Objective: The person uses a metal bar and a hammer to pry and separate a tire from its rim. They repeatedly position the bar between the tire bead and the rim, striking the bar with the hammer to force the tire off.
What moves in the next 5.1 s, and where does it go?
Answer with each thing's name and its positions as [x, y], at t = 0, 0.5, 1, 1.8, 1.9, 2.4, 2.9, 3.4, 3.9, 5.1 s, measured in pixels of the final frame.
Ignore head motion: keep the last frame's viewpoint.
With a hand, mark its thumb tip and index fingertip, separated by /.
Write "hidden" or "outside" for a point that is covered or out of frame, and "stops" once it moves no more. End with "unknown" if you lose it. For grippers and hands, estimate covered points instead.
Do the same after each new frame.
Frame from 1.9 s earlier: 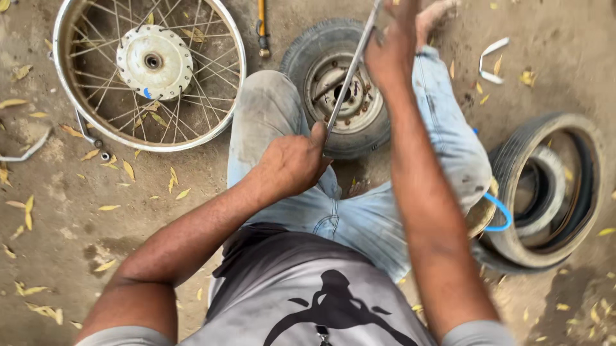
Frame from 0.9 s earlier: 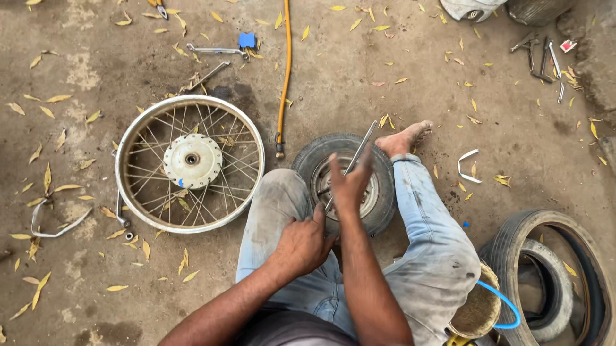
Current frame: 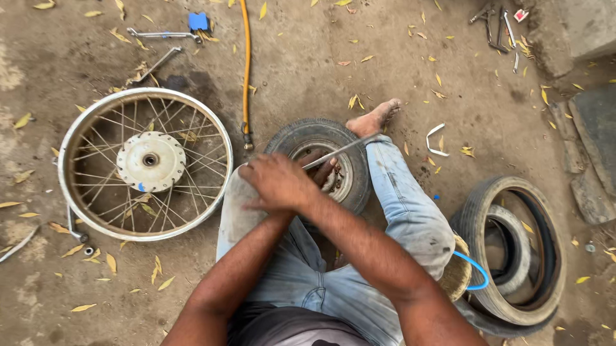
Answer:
long metal T-handle socket wrench: [332, 156] [322, 179] [316, 172] [291, 168] [290, 170] [297, 169] [295, 166] [312, 166] [296, 134] [321, 150]
left hand: [327, 163]/[326, 167] [322, 168]/[325, 171] [328, 167]/[322, 168] [311, 167]/[298, 175] [308, 170]/[295, 178] [314, 168]/[302, 176] [305, 172]/[307, 166] [310, 174]/[315, 168] [301, 155]/[304, 150] [297, 157]/[303, 147]
right hand: [251, 204]/[251, 180] [286, 147]/[322, 140] [325, 136]/[345, 147] [189, 208]/[214, 200] [229, 186]/[249, 178] [292, 196]/[314, 193] [280, 178]/[298, 155] [306, 165]/[319, 154] [320, 159]/[336, 164] [319, 156]/[325, 161]

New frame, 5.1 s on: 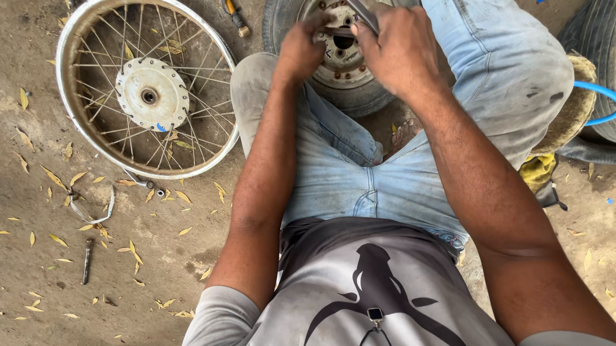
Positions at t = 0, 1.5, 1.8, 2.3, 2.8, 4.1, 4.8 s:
long metal T-handle socket wrench: [358, 12] outside outside outside outside outside outside
left hand: [325, 37]/[330, 17] [343, 79]/[330, 67] [392, 89]/[372, 73] outside/[291, 10] outside outside outside
right hand: [359, 27]/[370, 30] outside [344, 15]/outside outside [348, 6]/outside outside outside

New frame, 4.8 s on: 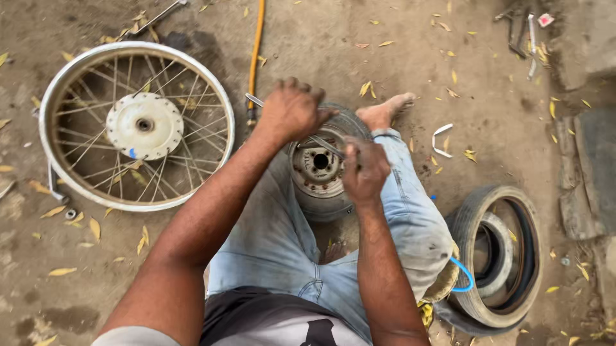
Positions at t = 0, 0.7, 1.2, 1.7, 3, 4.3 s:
long metal T-handle socket wrench: [308, 133] [327, 105] [326, 108] [336, 113] [354, 136] [344, 144]
left hand: [333, 118]/[310, 107] [342, 102]/[334, 115] [342, 116]/[327, 125] [342, 114]/[338, 113] [358, 156]/[354, 153] [361, 146]/[349, 151]
right hand: [350, 138]/[351, 132] [343, 134]/[342, 153] [304, 172]/[329, 178] [255, 174]/[273, 169] [335, 176]/[335, 187] [378, 201]/[386, 206]

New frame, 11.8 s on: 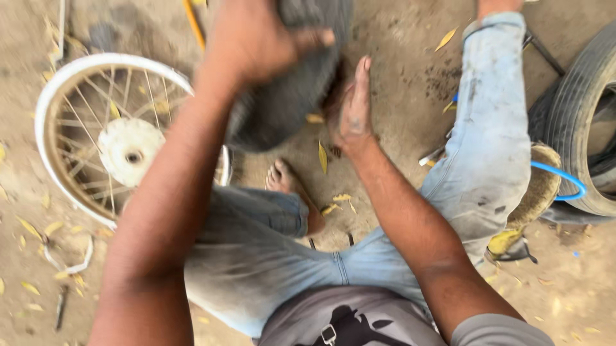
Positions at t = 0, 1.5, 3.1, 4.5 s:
small grey tire on a steel rim: [287, 67] [318, 7] [322, 23] [306, 60]
left hand: [335, 49]/outside outside [288, 63]/[273, 76] [378, 122]/[368, 134]
right hand: [360, 58]/[323, 57] [443, 171]/[439, 159] unknown

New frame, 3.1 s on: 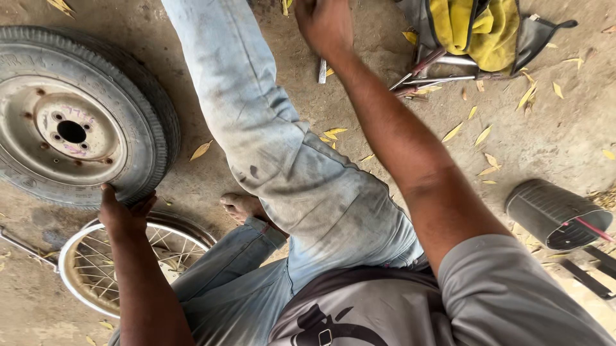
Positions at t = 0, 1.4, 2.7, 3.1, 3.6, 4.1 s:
small grey tire on a steel rim: [75, 120] [109, 153] stops
metal tire pry bar: hidden [210, 168] [214, 169] [181, 136] [177, 137] [174, 157]
metal-handled hammer: [452, 61] [452, 64] [424, 96] [445, 62] outside [235, 168]
left hand: [98, 175]/[122, 175] [199, 137]/[206, 154] [199, 143]/[208, 154] [209, 121]/[196, 131] [163, 122]/[178, 128] [149, 142]/[167, 141]

